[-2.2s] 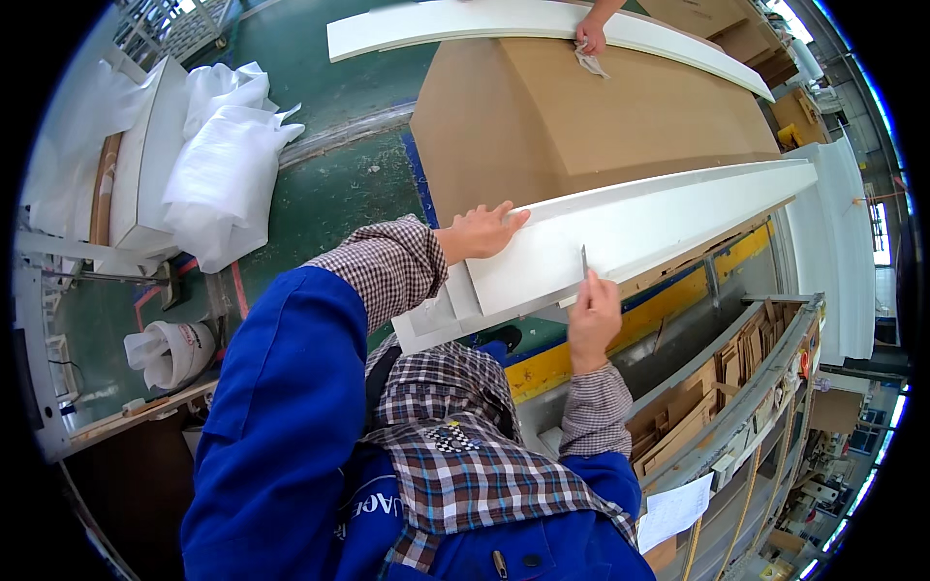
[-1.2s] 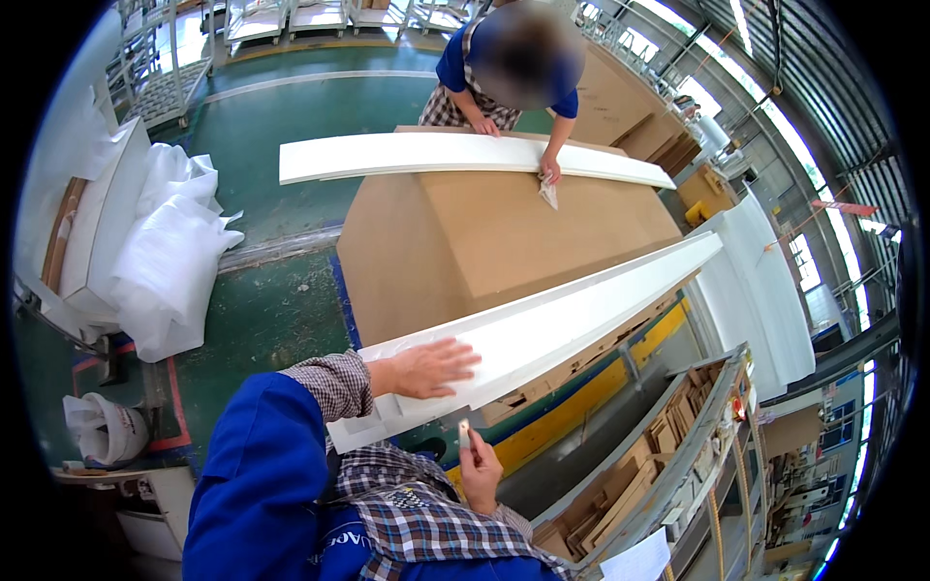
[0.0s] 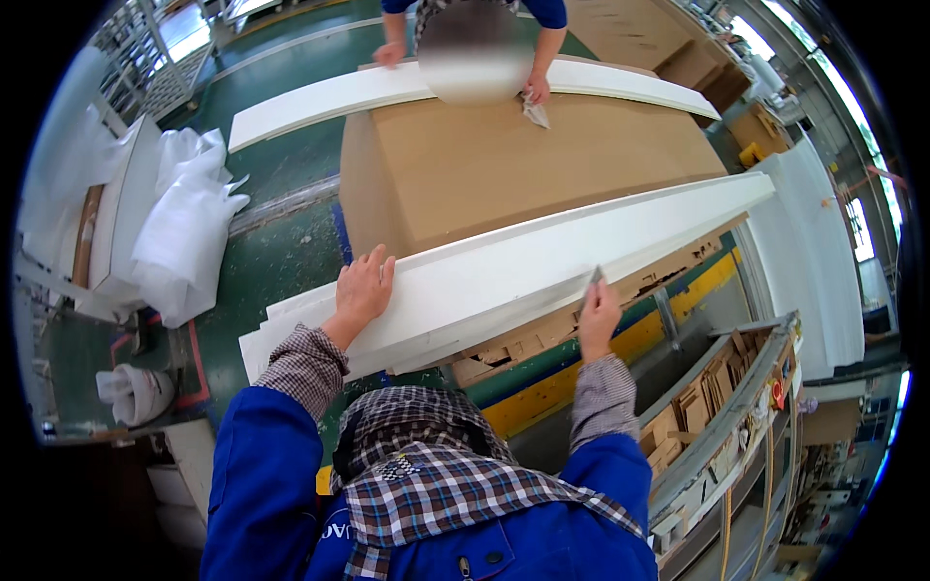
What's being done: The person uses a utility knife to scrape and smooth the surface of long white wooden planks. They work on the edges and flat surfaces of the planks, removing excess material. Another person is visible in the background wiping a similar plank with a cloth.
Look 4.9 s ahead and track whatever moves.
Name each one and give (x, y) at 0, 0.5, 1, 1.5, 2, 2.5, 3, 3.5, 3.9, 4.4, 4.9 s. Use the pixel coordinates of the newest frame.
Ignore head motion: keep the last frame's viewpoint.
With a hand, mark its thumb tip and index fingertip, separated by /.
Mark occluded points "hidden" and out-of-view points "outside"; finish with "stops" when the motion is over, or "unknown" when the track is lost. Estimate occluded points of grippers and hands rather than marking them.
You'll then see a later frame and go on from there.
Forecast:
small metal utility knife blade: (596, 277) (588, 253) (470, 303) (594, 265) (478, 296) (412, 327) (657, 233) (643, 237) (528, 289) (664, 231) (520, 296)
left hand: (393, 263)/(381, 250) (393, 267)/(380, 264) (393, 270)/(381, 269) (394, 260)/(379, 248) (393, 255)/(376, 238) (383, 253)/(363, 235) (356, 258)/(335, 241) (443, 243)/(412, 221) (440, 234)/(409, 220) stops
right hand: (592, 286)/(595, 280) (590, 264)/(590, 251) (488, 322)/(481, 298) (596, 275)/(594, 266) (487, 319)/(481, 296) (427, 351)/(415, 329) (660, 244)/(661, 234) (647, 245)/(644, 237) (548, 299)/(539, 281) (665, 239)/(664, 232) (527, 313)/(522, 294)

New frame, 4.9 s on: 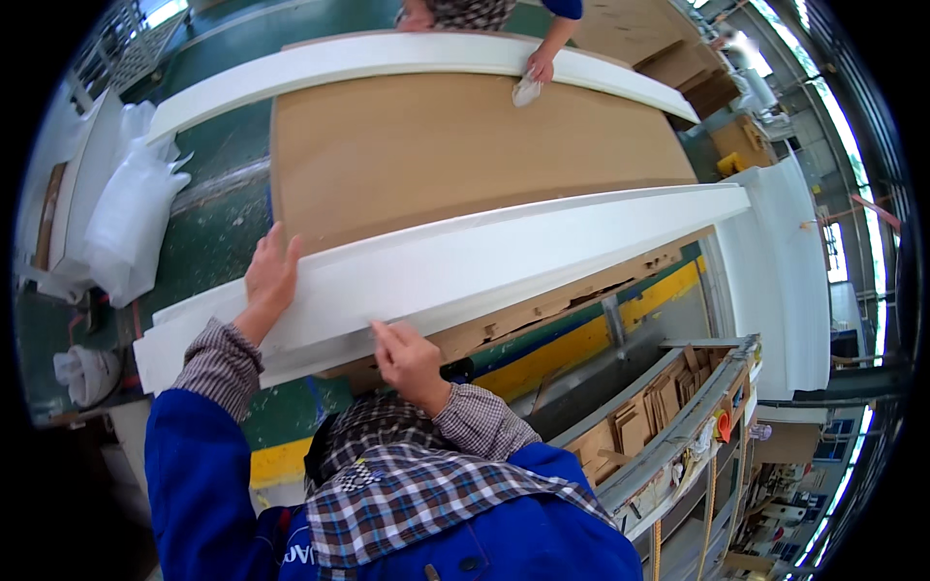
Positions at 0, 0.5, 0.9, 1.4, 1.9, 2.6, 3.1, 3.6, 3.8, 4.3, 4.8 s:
small metal utility knife blade: (373, 324) (577, 252) (679, 226) (531, 278) (677, 234) (522, 271) (680, 221) (659, 227) (613, 244) (710, 227) (641, 236)
left hand: (298, 241)/(280, 224) (483, 245)/(465, 221) (474, 244)/(461, 226) (473, 241)/(462, 228) (478, 243)/(465, 226) (470, 237)/(450, 211) (435, 241)/(415, 221) (541, 209)/(513, 187) (551, 202)/(525, 182) (547, 202)/(520, 187) (552, 202)/(525, 190)
right hand: (383, 343)/(374, 323) (581, 264)/(579, 248) (677, 234)/(678, 228) (545, 289)/(540, 270) (676, 241)/(676, 234) (528, 289)/(524, 271) (682, 228)/(682, 223) (662, 235)/(661, 228) (623, 255)/(623, 237) (708, 231)/(708, 226) (643, 251)/(641, 237)

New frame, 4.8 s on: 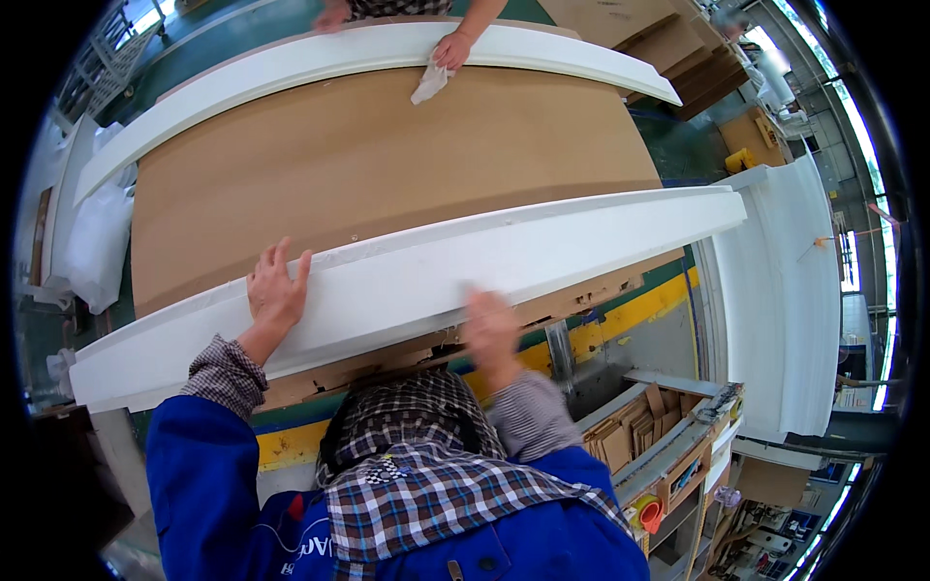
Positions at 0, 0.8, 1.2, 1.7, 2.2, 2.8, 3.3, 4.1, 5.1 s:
small metal utility knife blade: (468, 290) (657, 236) (693, 224) (529, 269) (694, 229) (533, 288) (657, 232) (711, 217) (705, 219)
left hand: (303, 257)/(282, 243) (253, 267)/(235, 256) (448, 238)/(423, 205) (490, 224)/(467, 195) (492, 219)/(462, 194) (483, 216)/(456, 192) (456, 222)/(436, 201) (600, 216)/(580, 191) (598, 212)/(580, 190)
right hand: (471, 313)/(465, 292) (658, 250)/(660, 238) (690, 231)/(690, 223) (548, 290)/(544, 265) (694, 237)/(694, 230) (540, 308)/(535, 288) (659, 249)/(663, 231) (711, 224)/(709, 219) (707, 226)/(705, 220)

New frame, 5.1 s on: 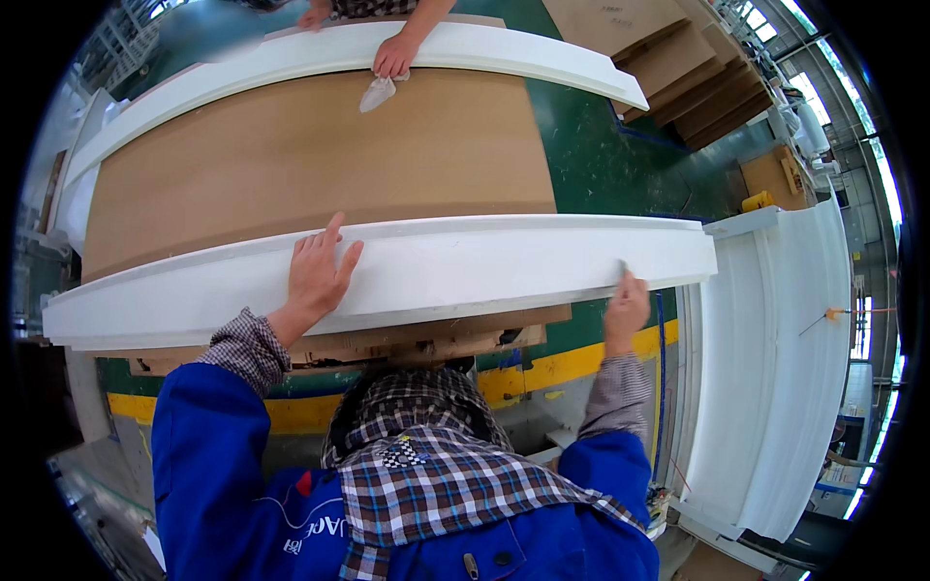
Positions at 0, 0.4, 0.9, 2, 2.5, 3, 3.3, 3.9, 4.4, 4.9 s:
small metal utility knife blade: (623, 269) (413, 303) (600, 267) (542, 296) (716, 266) (712, 271) (694, 324) (679, 379) (709, 393) (658, 456)
left hand: (352, 247)/(338, 216) (342, 241)/(329, 209) (317, 241)/(308, 215) (427, 247)/(408, 214) (413, 243)/(396, 215) (397, 245)/(379, 220) (444, 264)/(430, 222) (647, 285)/(639, 243) (695, 272)/(694, 246) (635, 373)/(629, 371)
right hand: (624, 281)/(624, 270) (419, 327)/(414, 306) (597, 288)/(601, 270) (561, 308)/(559, 287) (714, 273)/(714, 268) (708, 278)/(708, 273) (694, 331)/(696, 326) (676, 386)/(678, 381) (704, 401)/(705, 397) (656, 457)/(652, 459)

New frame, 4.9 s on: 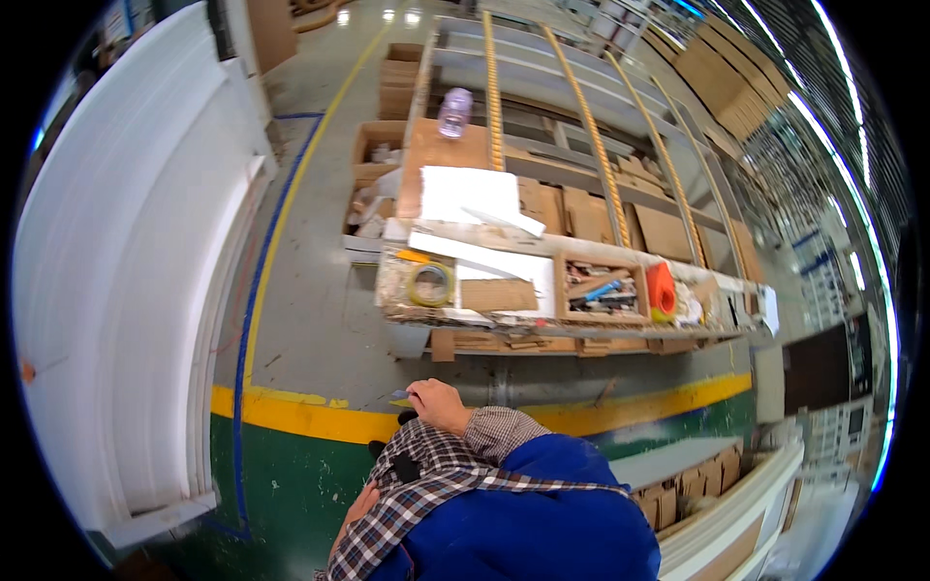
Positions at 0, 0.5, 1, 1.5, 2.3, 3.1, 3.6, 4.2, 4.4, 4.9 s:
small metal utility knife blade: (401, 395) (497, 396) (587, 426) (599, 424) (606, 409) (599, 412) (596, 418) stops
left hand: (387, 485)/(383, 479) (385, 467)/(384, 460) (573, 337)/(571, 324) (576, 310)/(586, 292) (575, 293)/(586, 288) (589, 308)/(600, 295) (582, 286)/(589, 281) (572, 295)/(583, 285) (570, 306)/(582, 299) (564, 323)/(576, 316)
right hand: (409, 399)/(410, 394) (497, 401)/(503, 391) (589, 427)/(583, 429) (609, 422)/(598, 429) (615, 406)/(603, 415) (610, 408)/(595, 419) (607, 413)/(591, 425) (607, 409)/(592, 423) (605, 409)/(591, 424) (594, 412)/(589, 429)

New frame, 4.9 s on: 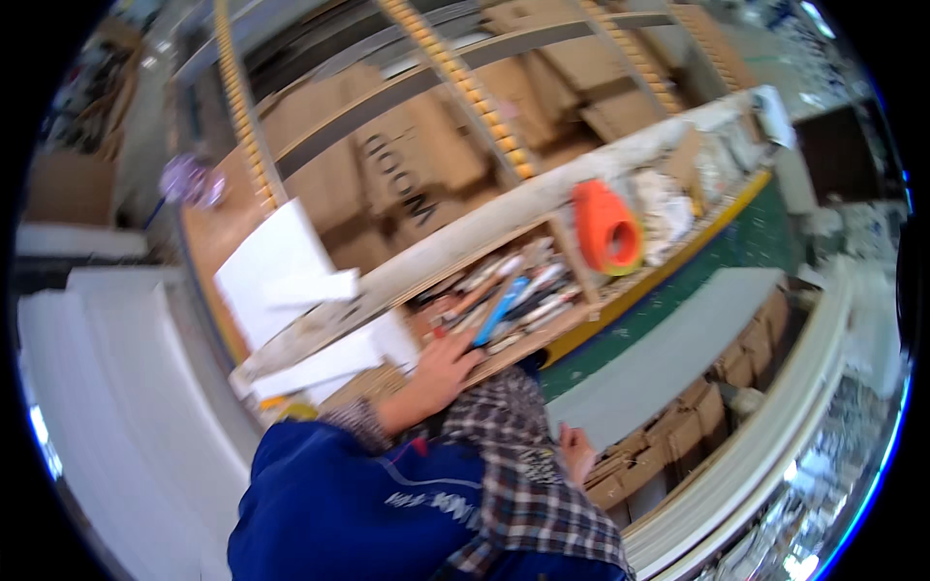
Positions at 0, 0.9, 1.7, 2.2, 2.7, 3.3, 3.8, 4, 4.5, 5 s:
small metal utility knife blade: (562, 428) (579, 406) (535, 484) (511, 519) outside outside outside outside outside outside
blue pen-shaped tool: (500, 311) (519, 287) hidden hidden hidden hidden hidden hidden hidden hidden
flat wooden stick: (485, 288) (505, 290) hidden hidden hidden hidden hidden hidden hidden hidden
left hand: (463, 369)/(474, 353) (486, 385)/(505, 370) (519, 399)/(528, 392) (503, 462)/(508, 453) outside outside outside outside outside outside
right hand: (560, 426)/(562, 442) (576, 404)/(577, 417) (542, 442)/(543, 453) (512, 522)/(502, 522) outside/(393, 578) outside outside outside outside outside

